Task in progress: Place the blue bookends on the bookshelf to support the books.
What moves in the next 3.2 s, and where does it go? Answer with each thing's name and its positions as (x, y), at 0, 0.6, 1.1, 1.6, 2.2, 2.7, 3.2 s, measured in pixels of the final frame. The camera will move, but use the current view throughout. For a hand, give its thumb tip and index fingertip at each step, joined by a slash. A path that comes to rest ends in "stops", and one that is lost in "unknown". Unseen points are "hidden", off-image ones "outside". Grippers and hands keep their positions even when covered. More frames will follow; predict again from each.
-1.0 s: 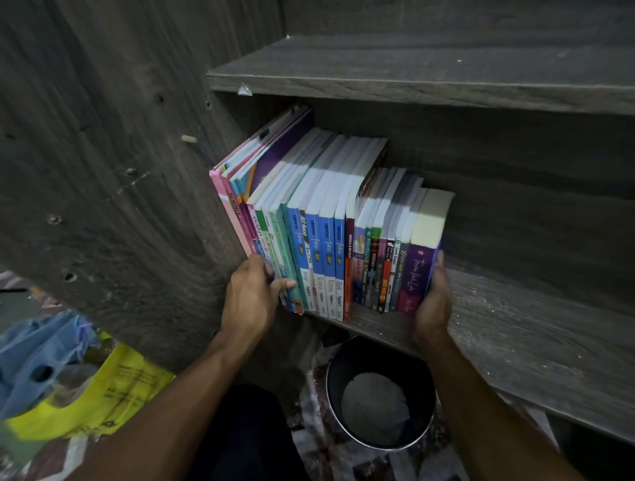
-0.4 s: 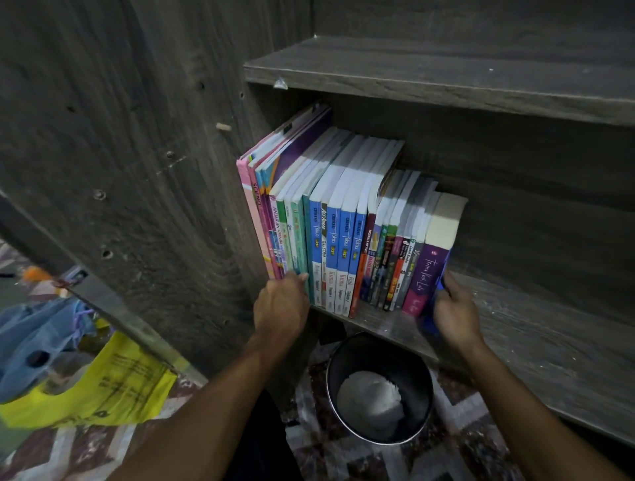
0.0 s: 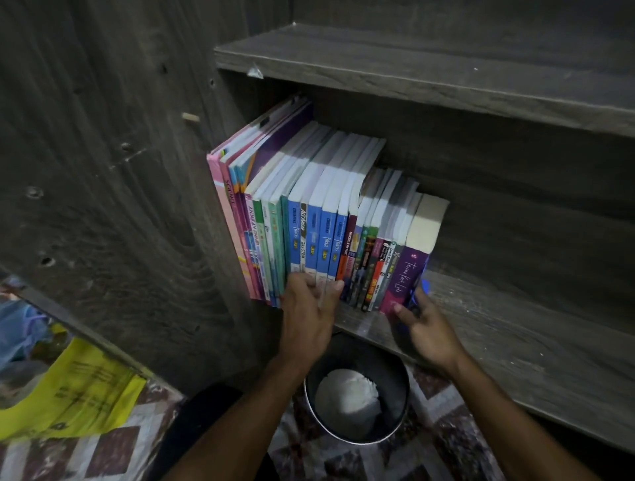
blue bookend: (422, 290) (424, 293) (425, 293) (424, 290) (412, 301) (413, 289) hidden
left hand: (336, 279)/(318, 285) (339, 280)/(359, 311) (381, 270)/(377, 286) (293, 297)/(292, 304) (276, 259)/(283, 282) (295, 280)/(280, 291) (298, 276)/(283, 289)
right hand: (391, 304)/(400, 274) (395, 305)/(415, 271) (398, 312)/(414, 281) (393, 315)/(395, 284) (429, 249)/(390, 248) (421, 251)/(384, 250) (425, 250)/(389, 255)

